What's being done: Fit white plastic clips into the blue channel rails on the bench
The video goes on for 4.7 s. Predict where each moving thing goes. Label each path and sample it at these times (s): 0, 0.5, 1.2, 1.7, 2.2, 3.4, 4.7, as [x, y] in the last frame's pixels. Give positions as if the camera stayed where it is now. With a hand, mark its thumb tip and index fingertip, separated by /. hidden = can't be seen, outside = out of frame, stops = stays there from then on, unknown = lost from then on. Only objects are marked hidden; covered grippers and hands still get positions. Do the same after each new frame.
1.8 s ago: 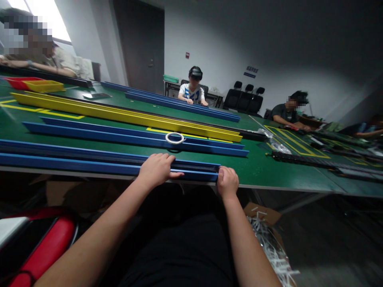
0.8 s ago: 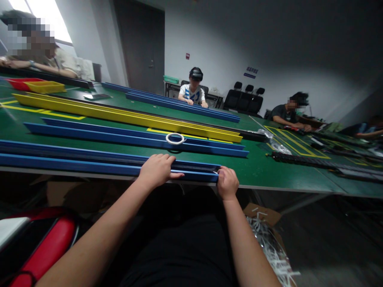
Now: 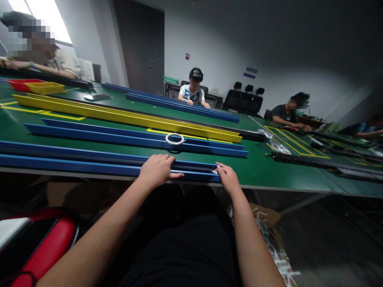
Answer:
long blue channel rail: [68, 158] [67, 158] [68, 157] [70, 159] [71, 159] [75, 159] [79, 158]
thin white backing strip: [215, 171] [213, 170] [205, 165] [198, 166] [191, 168] [190, 170] hidden
left hand: [182, 175]/[173, 164] [182, 174]/[174, 162] [182, 175]/[173, 163] [182, 175]/[176, 161] [181, 175]/[180, 161] [189, 170]/[187, 169] [187, 165]/[180, 168]
right hand: [218, 167]/[214, 172] [213, 167]/[217, 176] [214, 164]/[213, 168] [205, 164]/[202, 169] [194, 170]/[192, 171] [192, 171]/[192, 165] [191, 179]/[193, 161]

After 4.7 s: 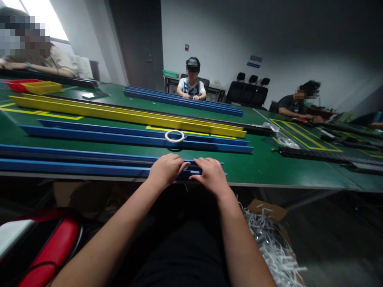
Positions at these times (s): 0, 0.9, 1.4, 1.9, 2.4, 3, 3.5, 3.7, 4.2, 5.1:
long blue channel rail: [69, 162] [88, 161] [102, 161] [106, 161] [116, 162] [119, 162] [131, 163] [142, 164] [142, 163] [152, 165]
thin white backing strip: hidden hidden [186, 162] [189, 165] [178, 161] [180, 166] [173, 154] [180, 162] [178, 161] [174, 157]
left hand: [187, 165]/[180, 168] [196, 152]/[194, 156] [187, 162]/[181, 165] [190, 161]/[181, 166] [179, 145]/[174, 154] [183, 162]/[175, 166] [181, 152]/[179, 153] [185, 158]/[176, 158] [186, 165]/[174, 168] [184, 156]/[178, 161]
right hand: [192, 179]/[194, 160] [195, 174]/[203, 158] [216, 174]/[221, 160] [202, 173]/[209, 158] [212, 172]/[218, 159] [201, 167]/[208, 158] [219, 159]/[217, 162] [233, 159]/[230, 162] [212, 162]/[211, 156] [209, 160]/[208, 161]

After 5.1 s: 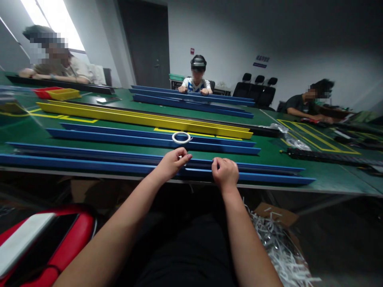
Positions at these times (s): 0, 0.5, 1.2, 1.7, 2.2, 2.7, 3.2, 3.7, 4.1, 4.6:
long blue channel rail: [160, 165] [171, 167] [172, 167] [181, 167] [190, 168] [189, 168] [191, 168] [197, 168] [202, 168] [204, 168]
thin white backing strip: [181, 158] hidden hidden [184, 161] [190, 160] [187, 164] [187, 159] [188, 160] [190, 157] [182, 159]
left hand: [191, 156]/[185, 161] [198, 165]/[192, 164] [196, 164]/[185, 168] [196, 158]/[190, 164] [201, 155]/[196, 163] [191, 163]/[187, 164] [191, 158]/[190, 158] [194, 157]/[197, 154] [198, 153]/[200, 151] [187, 160]/[183, 158]
right hand: [215, 161]/[214, 162] [239, 160]/[236, 162] [209, 164]/[211, 160] [221, 160]/[220, 164] [233, 160]/[232, 163] [209, 165]/[210, 160] [212, 162]/[212, 161] [223, 160]/[220, 161] [231, 159]/[229, 160] [231, 160]/[229, 161]

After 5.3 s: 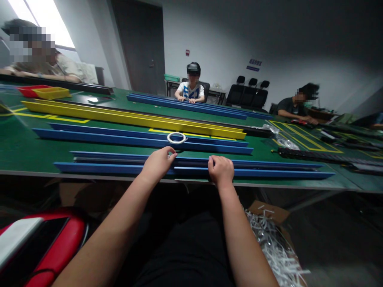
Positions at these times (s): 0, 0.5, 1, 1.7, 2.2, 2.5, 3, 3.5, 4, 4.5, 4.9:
long blue channel rail: [203, 167] [223, 170] [222, 170] [224, 170] [239, 167] [240, 168] [241, 168] [246, 169] [254, 169] stops
thin white backing strip: [170, 155] [178, 161] [179, 162] [177, 158] [178, 164] [177, 165] [174, 165] [175, 162] [177, 156] [168, 151] [166, 164]
left hand: [177, 155]/[174, 156] [178, 157]/[182, 154] [174, 159]/[181, 154] [185, 155]/[187, 150] [183, 168]/[180, 160] [176, 168]/[175, 165] [175, 168]/[168, 168] [181, 163]/[174, 163] [182, 150]/[178, 156] [172, 150]/[167, 152] [167, 165]/[161, 162]
right hand: [210, 159]/[210, 161] [232, 160]/[229, 162] [198, 167]/[202, 160] [195, 173]/[203, 160] [206, 169]/[213, 157] [206, 170]/[212, 157] [198, 171]/[203, 156] [205, 171]/[211, 158] [215, 171]/[219, 158] stops

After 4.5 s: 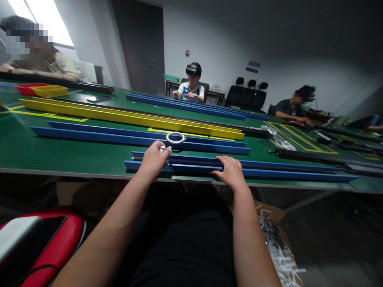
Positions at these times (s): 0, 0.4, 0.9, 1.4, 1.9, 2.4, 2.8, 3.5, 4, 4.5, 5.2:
long blue channel rail: [254, 169] [254, 169] [254, 168] [268, 168] [272, 169] [284, 171] stops
thin white backing strip: [166, 150] [164, 163] [153, 158] [164, 157] [169, 156] [181, 159] [175, 155] [170, 161] [167, 158] [172, 156] [189, 156]
left hand: [170, 149]/[166, 151] [165, 164]/[159, 161] [153, 159]/[154, 159] [168, 161]/[164, 161] [174, 156]/[171, 159] [187, 157]/[182, 161] [178, 157]/[178, 157] [166, 161]/[169, 161] [172, 156]/[170, 160] [173, 152]/[176, 145] [190, 148]/[192, 147]
right hand: [213, 170]/[217, 157] [213, 170]/[216, 157] [199, 171]/[205, 156] [213, 169]/[218, 157] [199, 170]/[207, 156] [212, 169]/[218, 158] [216, 170]/[221, 158] unknown

